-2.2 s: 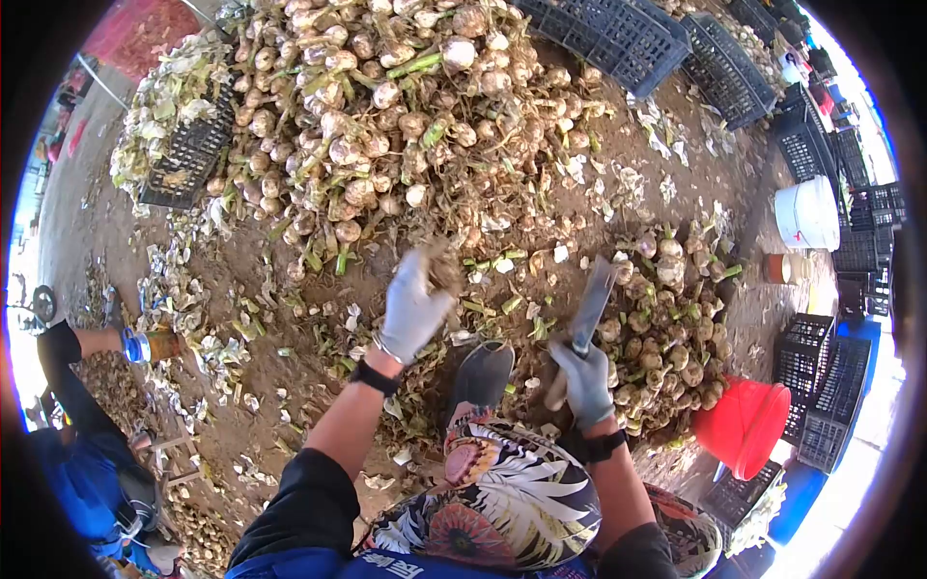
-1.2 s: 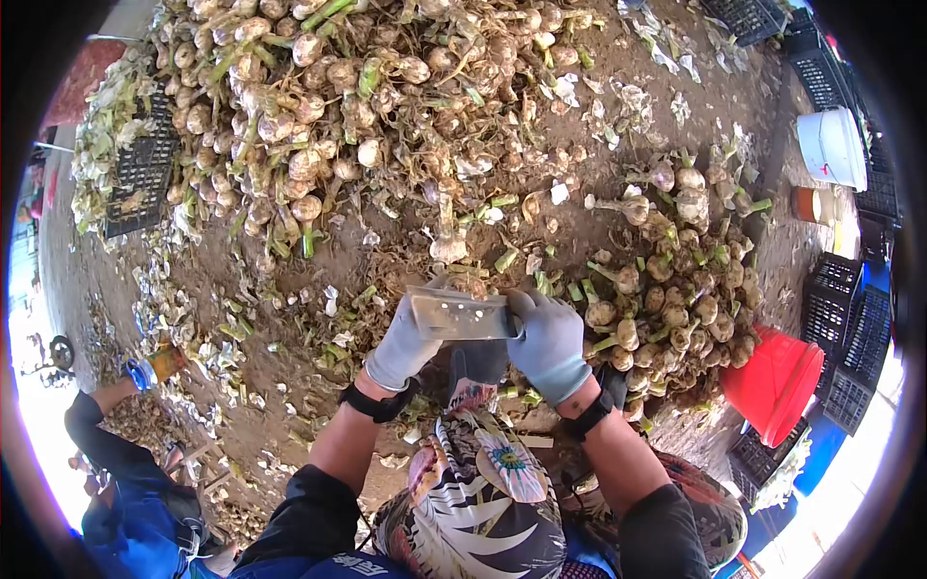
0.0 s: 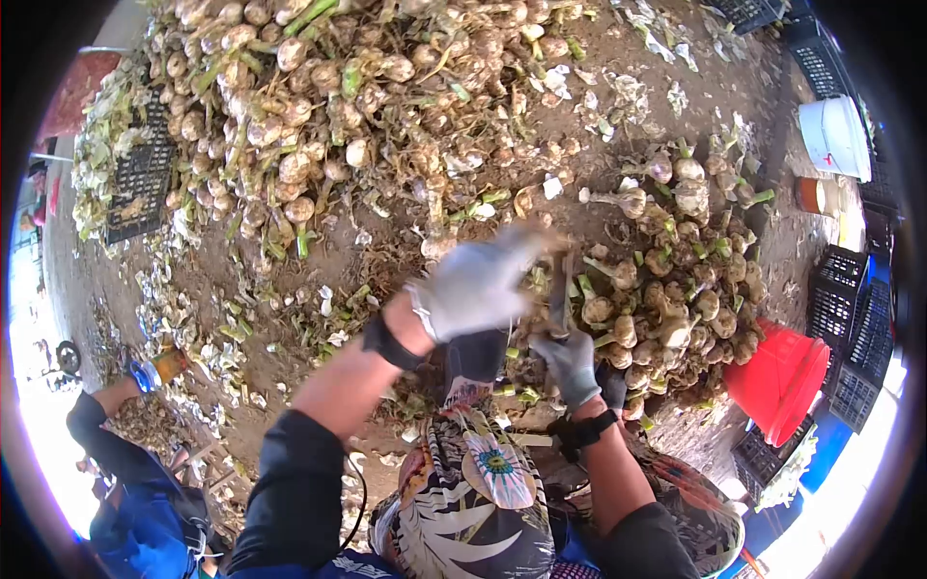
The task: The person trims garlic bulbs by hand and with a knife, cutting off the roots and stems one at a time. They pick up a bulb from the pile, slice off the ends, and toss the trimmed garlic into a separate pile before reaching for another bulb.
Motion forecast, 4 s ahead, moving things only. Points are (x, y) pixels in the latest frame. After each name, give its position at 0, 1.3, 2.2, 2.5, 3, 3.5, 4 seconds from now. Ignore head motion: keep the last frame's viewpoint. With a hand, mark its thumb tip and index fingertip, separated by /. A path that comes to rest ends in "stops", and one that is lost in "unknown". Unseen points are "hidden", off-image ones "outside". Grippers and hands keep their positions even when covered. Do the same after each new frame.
steel cleaver knife: (561, 294) (539, 292) (564, 275) (554, 250) (449, 318) (546, 283) (512, 277)
pale garlic bulb with stem: (437, 248) (471, 327) hidden hidden hidden hidden hidden
dirt-covered garlic bulb: hidden hidden hidden (428, 244) (469, 282) (481, 320) (603, 334)
left hand: (522, 294)/(559, 242) (486, 356)/(480, 314) (420, 229)/(430, 193) (444, 265)/(431, 222) (466, 310)/(449, 273) (490, 349)/(487, 317) (567, 355)/(594, 323)
right hand: (536, 331)/(537, 331) (535, 320)/(539, 305) (537, 322)/(541, 319) (508, 297)/(507, 287) (507, 321)/(503, 305) (539, 304)/(545, 287) (522, 343)/(525, 338)

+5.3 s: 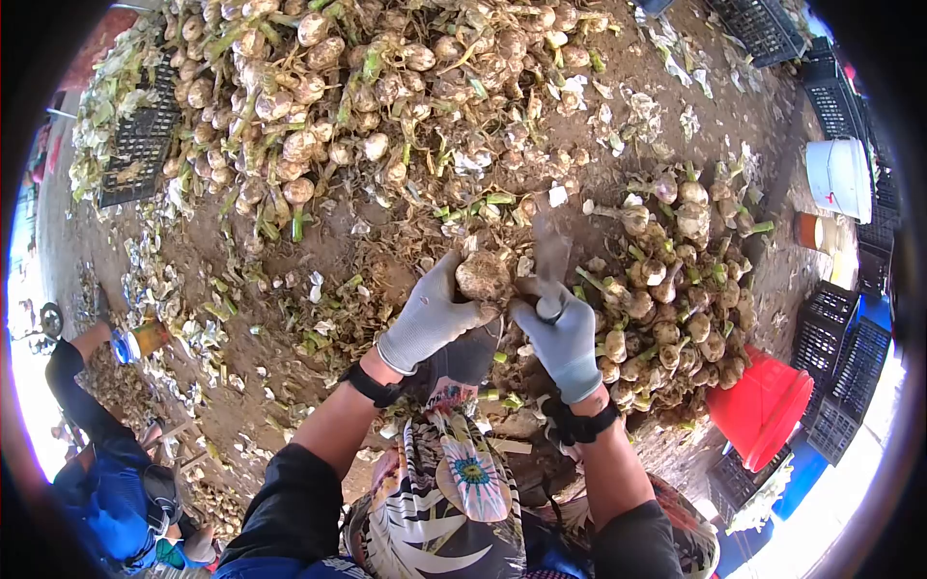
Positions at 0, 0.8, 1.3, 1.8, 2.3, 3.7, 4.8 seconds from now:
steel cleaver knife: (550, 261) (540, 293) (499, 279) (557, 285) (553, 281) (459, 319) (451, 333)
large garlic bulb: (484, 275) (495, 310) (479, 305) hidden hidden hidden hidden
garlic bulb with shaggy roots: hidden hidden hidden (378, 135) (367, 273) (469, 286) (458, 299)
left hand: (494, 303)/(491, 262) (510, 359)/(512, 288) (462, 346)/(473, 330) (419, 171)/(400, 145) (384, 263)/(369, 262) (466, 327)/(461, 280) (462, 332)/(464, 285)
right hand: (510, 309)/(519, 284) (546, 321)/(549, 302) (514, 320)/(518, 301) (528, 337)/(530, 335) (520, 329)/(521, 322) (510, 328)/(505, 304) (508, 334)/(499, 304)

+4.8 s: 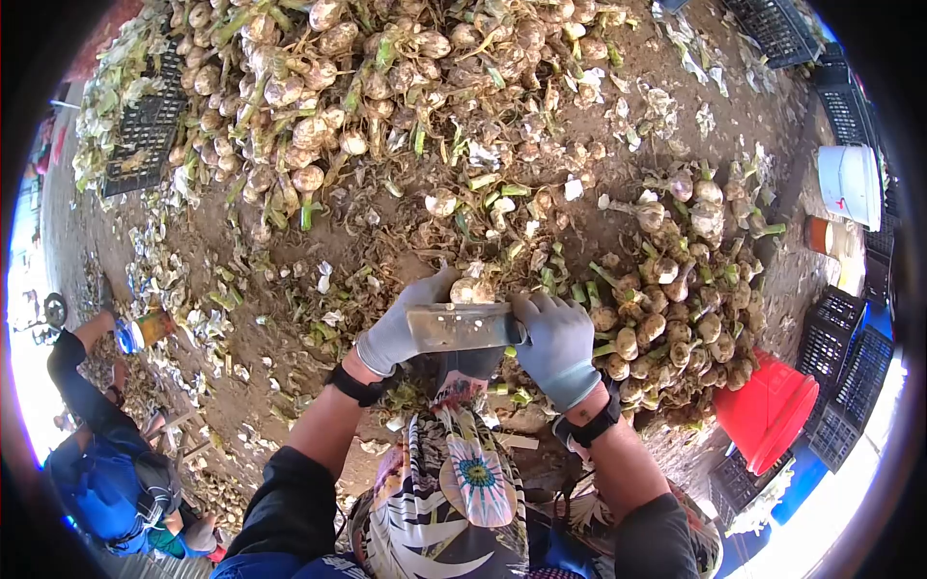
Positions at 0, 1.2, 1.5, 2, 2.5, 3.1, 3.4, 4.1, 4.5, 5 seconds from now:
steel cleaver knife: (463, 327) (525, 308) (541, 285) (572, 236) (488, 283) (573, 255) (537, 254) (532, 259) (545, 245) (561, 228)
garlic bulb with shaggy roots: (472, 292) (452, 283) (555, 227) hidden hidden hidden hidden hidden hidden hidden
small garlic bulb: (440, 203) (440, 203) (440, 203) (478, 255) (462, 280) (483, 303) (465, 287) (480, 278) (539, 230) hidden
left hand: (476, 326)/(479, 278) (458, 322)/(474, 312) (536, 279)/(559, 246) (454, 268)/(459, 252) (473, 305)/(478, 276) (473, 307)/(489, 278) (456, 280)/(463, 270) (507, 280)/(488, 268) (528, 232)/(500, 194) (402, 224)/(398, 210)
right hand: (522, 329)/(514, 298) (533, 340)/(539, 327) (519, 349)/(522, 344) (516, 282)/(515, 274) (507, 307)/(511, 291) (521, 306)/(517, 296) (493, 299)/(491, 282) (517, 309)/(520, 301) (518, 327)/(520, 320) (504, 279)/(506, 269)

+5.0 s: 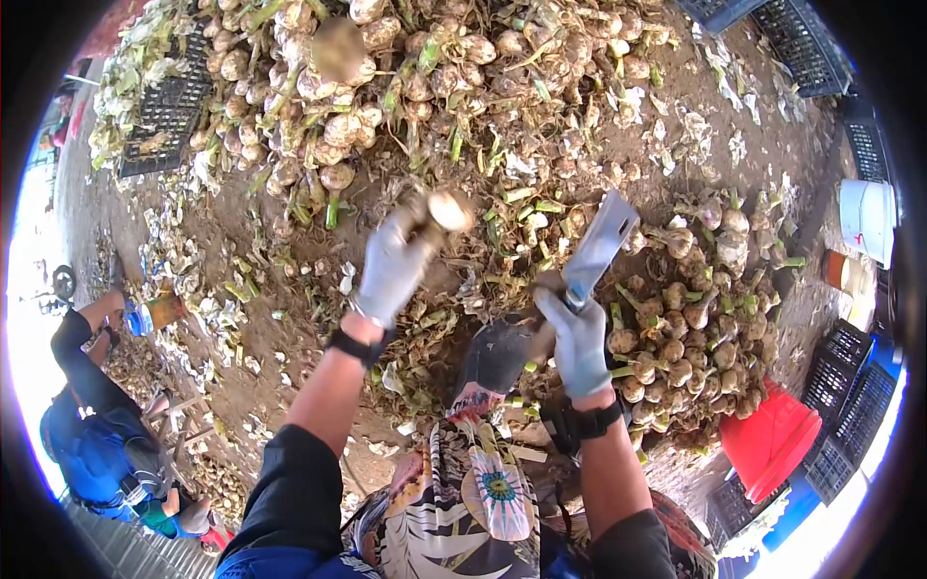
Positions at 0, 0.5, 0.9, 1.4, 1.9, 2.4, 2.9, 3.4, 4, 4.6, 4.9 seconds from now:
steel cleaver knife: (597, 252) (477, 315) (468, 322) (564, 302) (558, 287) (519, 249) (567, 262) (572, 229) (575, 235) (470, 311) (468, 317)
round white garlic bulb: (449, 211) (498, 285) (495, 290) (510, 325) hidden hidden hidden hidden hidden hidden hidden
tan garlic bulb with green stem: (336, 177) (336, 177) (336, 177) (336, 177) (336, 177) (336, 177) (337, 176) (491, 267) (493, 275) (486, 280) (486, 289)
small long-stemmed garlic bulb: hidden hidden hidden hidden hidden hidden hidden (426, 198) (551, 222) stops
left hand: (435, 234)/(432, 219) (500, 325)/(496, 275) (499, 326)/(494, 278) (512, 362)/(520, 304) (593, 358)/(623, 338) (494, 281)/(507, 251) (352, 204)/(328, 206) (466, 305)/(462, 290) (479, 311)/(478, 290) (487, 315)/(475, 259) (491, 332)/(485, 271)
right hand: (537, 299)/(538, 288) (528, 332)/(532, 306) (531, 336)/(529, 316) (555, 331)/(562, 316) (566, 339)/(548, 331) (499, 287)/(508, 284) (524, 307)/(525, 300) (522, 268)/(521, 260) (518, 281)/(521, 265) (532, 331)/(531, 316) (531, 327)/(530, 314)

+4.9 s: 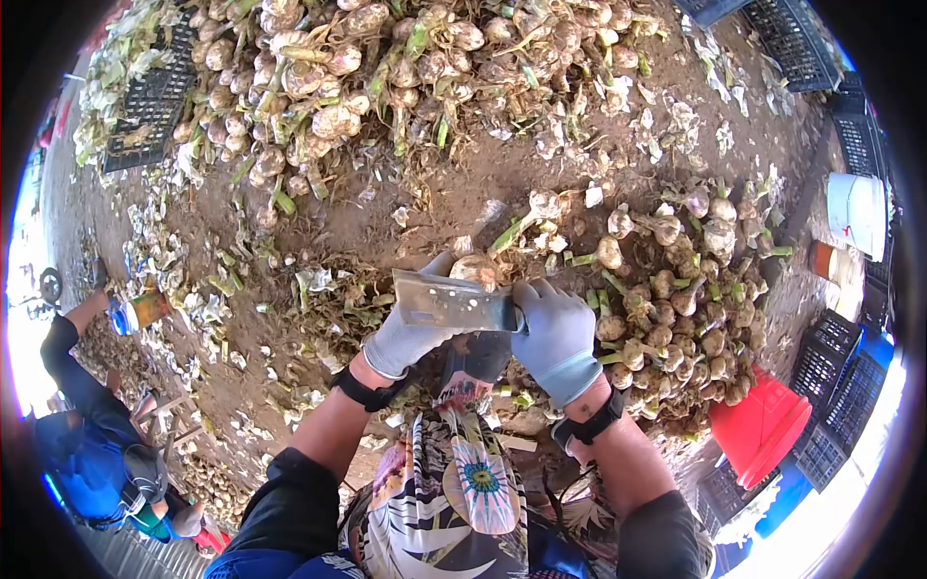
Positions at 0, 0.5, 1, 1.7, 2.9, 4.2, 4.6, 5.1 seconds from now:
steel cleaver knife: (456, 304) (474, 272) (612, 281) (494, 301) (552, 292) (551, 272) (555, 264) (576, 250)
small long-stemmed garlic bulb: (545, 206) (545, 206) (547, 233) (519, 271) (521, 288) hidden hidden hidden
garlic bulb with thin stalk: hidden hidden hidden hidden hidden (345, 128) (412, 209) (408, 267)
small dirty garlic bulb: hidden hidden hidden hidden hidden hidden (426, 245) (495, 294)
left hand: (480, 318)/(473, 257) (474, 336)/(488, 318) (556, 250)/(537, 214) (518, 313)/(506, 255) (510, 333)/(517, 333) (353, 146)/(331, 118) (434, 270)/(433, 257) (483, 324)/(479, 304)
right hand: (520, 314)/(519, 300) (518, 309)/(517, 289) (569, 317)/(569, 313) (554, 310)/(552, 290) (545, 334)/(542, 327) (529, 323)/(531, 319) (524, 314)/(527, 307) (528, 294)/(531, 284)

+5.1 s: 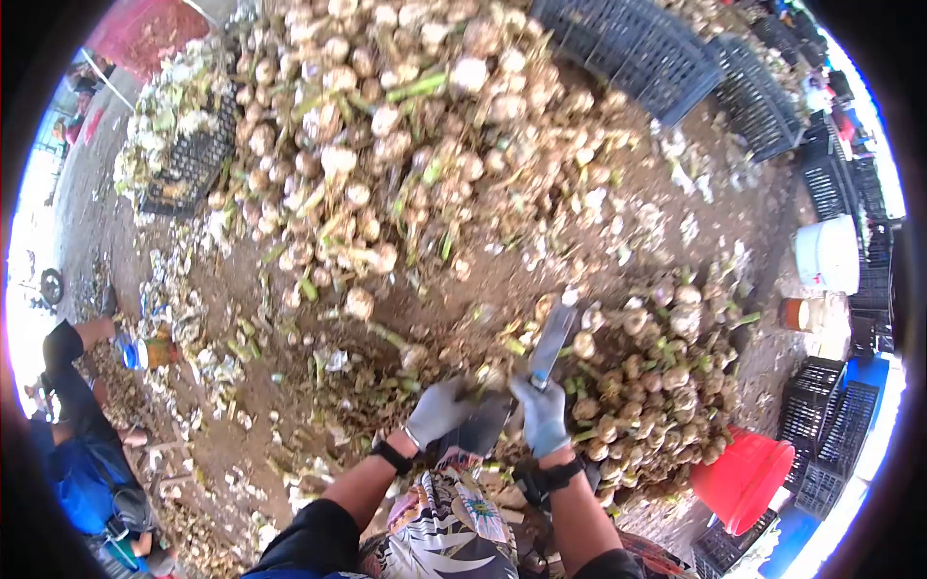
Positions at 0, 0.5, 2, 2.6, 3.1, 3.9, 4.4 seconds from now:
steel cleaver knife: (552, 343) (569, 395) (617, 469) (622, 463) (613, 451) (624, 461) (596, 450)
small dirty garlic bulb: (485, 381) (523, 321) hidden hidden hidden hidden hidden
left hand: (475, 404)/(472, 389) (515, 344)/(507, 371) unknown
right hand: (512, 380)/(515, 372) (532, 430)/(533, 432) (565, 481)/(569, 476) (562, 478)/(568, 473) (543, 467)/(551, 468) (564, 473)/(570, 473) (538, 466)/(542, 457)

